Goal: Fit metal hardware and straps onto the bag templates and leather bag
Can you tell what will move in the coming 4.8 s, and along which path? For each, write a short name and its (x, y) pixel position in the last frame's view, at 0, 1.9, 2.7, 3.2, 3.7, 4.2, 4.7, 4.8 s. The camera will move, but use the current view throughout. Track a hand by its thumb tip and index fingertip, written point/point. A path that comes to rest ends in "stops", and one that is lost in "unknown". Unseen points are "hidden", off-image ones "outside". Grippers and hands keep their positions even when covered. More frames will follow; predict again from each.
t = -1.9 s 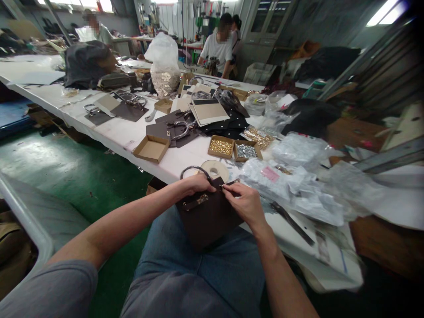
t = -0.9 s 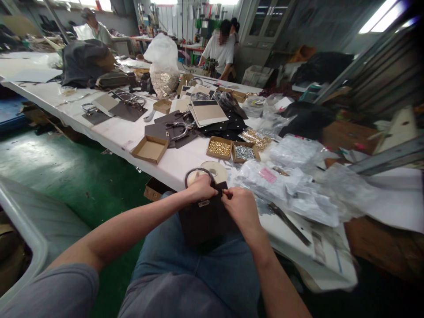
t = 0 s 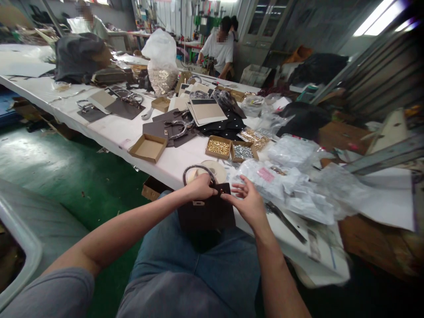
brown and beige bag panel with handle: (206, 210) (246, 232) (221, 236) (182, 239) (182, 243) (184, 234) (188, 239) (189, 239)
left hand: (216, 193)/(217, 189) (264, 221)/(261, 208) (220, 200)/(215, 201) (186, 175)/(184, 187) (185, 192)/(187, 193) (167, 179)/(176, 193) (171, 203)/(177, 206) (172, 201)/(176, 207)
right hand: (224, 193)/(239, 176) (246, 220)/(247, 213) (221, 211)/(216, 190) (228, 199)/(207, 199) (213, 219)/(201, 217) (217, 216)/(208, 213) (218, 219)/(211, 215) (220, 223)/(211, 216)

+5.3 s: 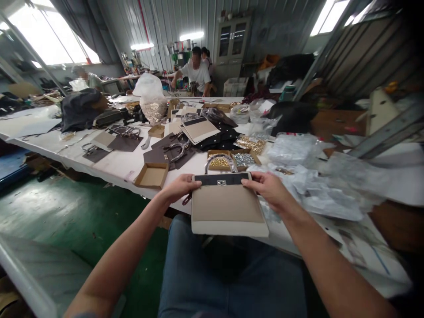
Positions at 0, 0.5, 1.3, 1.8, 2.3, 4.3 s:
brown and beige bag panel with handle: (225, 203) (220, 202) (219, 200) (224, 200) (224, 200) (226, 194)
right hand: (241, 182)/(240, 180) (232, 182)/(234, 179) (238, 181)/(242, 182) unknown

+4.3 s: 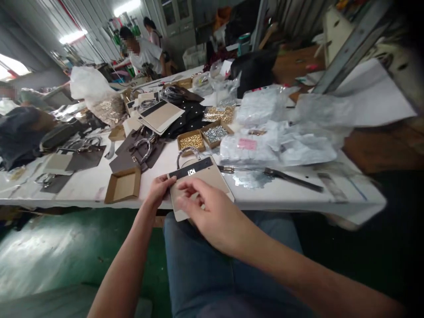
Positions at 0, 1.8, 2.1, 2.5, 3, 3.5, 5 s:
brown and beige bag panel with handle: (199, 179) (189, 191) (188, 195) (187, 200) (182, 204) (183, 210) (180, 211)
small silver backing plate: hidden hidden hidden (213, 180) (173, 188) (162, 193) (163, 193)
left hand: (177, 178)/(173, 182) (170, 180)/(164, 184) unknown
right hand: (177, 201)/(173, 193) (244, 187)/(245, 185) (241, 188)/(243, 185) (212, 182)/(217, 180) (173, 189)/(177, 190) (161, 192)/(165, 190) (165, 193)/(163, 190)

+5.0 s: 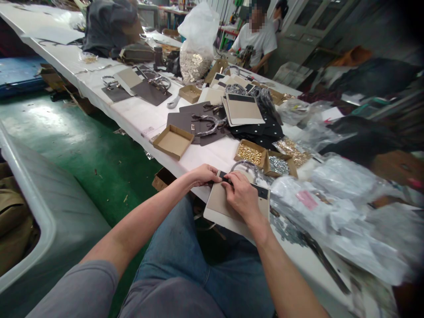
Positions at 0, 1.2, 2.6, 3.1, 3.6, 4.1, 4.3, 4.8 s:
right hand: (225, 183)/(224, 179) (227, 178)/(226, 178) (227, 182)/(226, 178) (228, 183)/(226, 180) (229, 184)/(234, 178) (230, 184)/(232, 177) (229, 184)/(228, 180) (229, 183)/(226, 179)

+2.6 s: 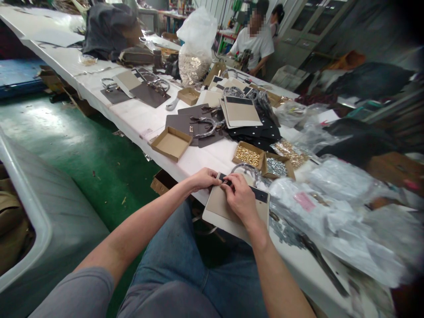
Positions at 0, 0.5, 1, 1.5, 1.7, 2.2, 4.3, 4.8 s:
brown and beige bag panel with handle: (229, 208) (230, 210) (232, 210) (231, 209) (231, 209) (231, 209) (251, 214) (249, 211)
long dark metal tool: (323, 265) (323, 265) (323, 265) (323, 265) (323, 265) (323, 265) (323, 265) (318, 253)
small silver backing plate: (223, 183) (223, 184) (224, 184) (224, 184) (224, 184) (224, 183) (233, 187) (231, 185)
left hand: (223, 185)/(222, 185) (224, 186)/(220, 185) (225, 186)/(221, 186) (225, 186)/(219, 186) (224, 186)/(218, 186) (224, 187)/(220, 186) (235, 187)/(227, 188) (234, 186)/(223, 185)

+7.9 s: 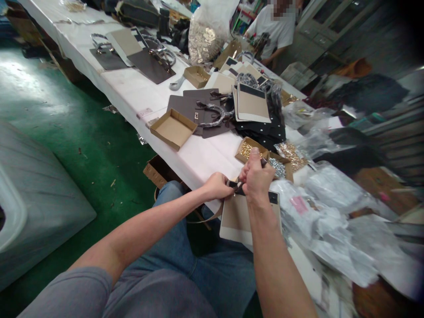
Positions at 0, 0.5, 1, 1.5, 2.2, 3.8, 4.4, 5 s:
brown and beige bag panel with handle: (245, 218) (246, 220) (261, 220) (253, 218) (253, 220) (250, 220) stops
long dark metal tool: (254, 174) (262, 185) (268, 193) (289, 204) (275, 208) (271, 198) (259, 195) (264, 187)
left hand: (234, 193)/(229, 193) (232, 195)/(230, 194) (233, 197)/(231, 193) (245, 191)/(235, 192) (240, 193)/(231, 192) (235, 198)/(232, 195) stops
right hand: (258, 148)/(254, 168) (268, 165)/(257, 184) (275, 174)/(261, 193) (313, 194)/(284, 206) (285, 196)/(266, 211) (289, 181)/(273, 201) (269, 178)/(255, 197) (277, 166)/(266, 187)

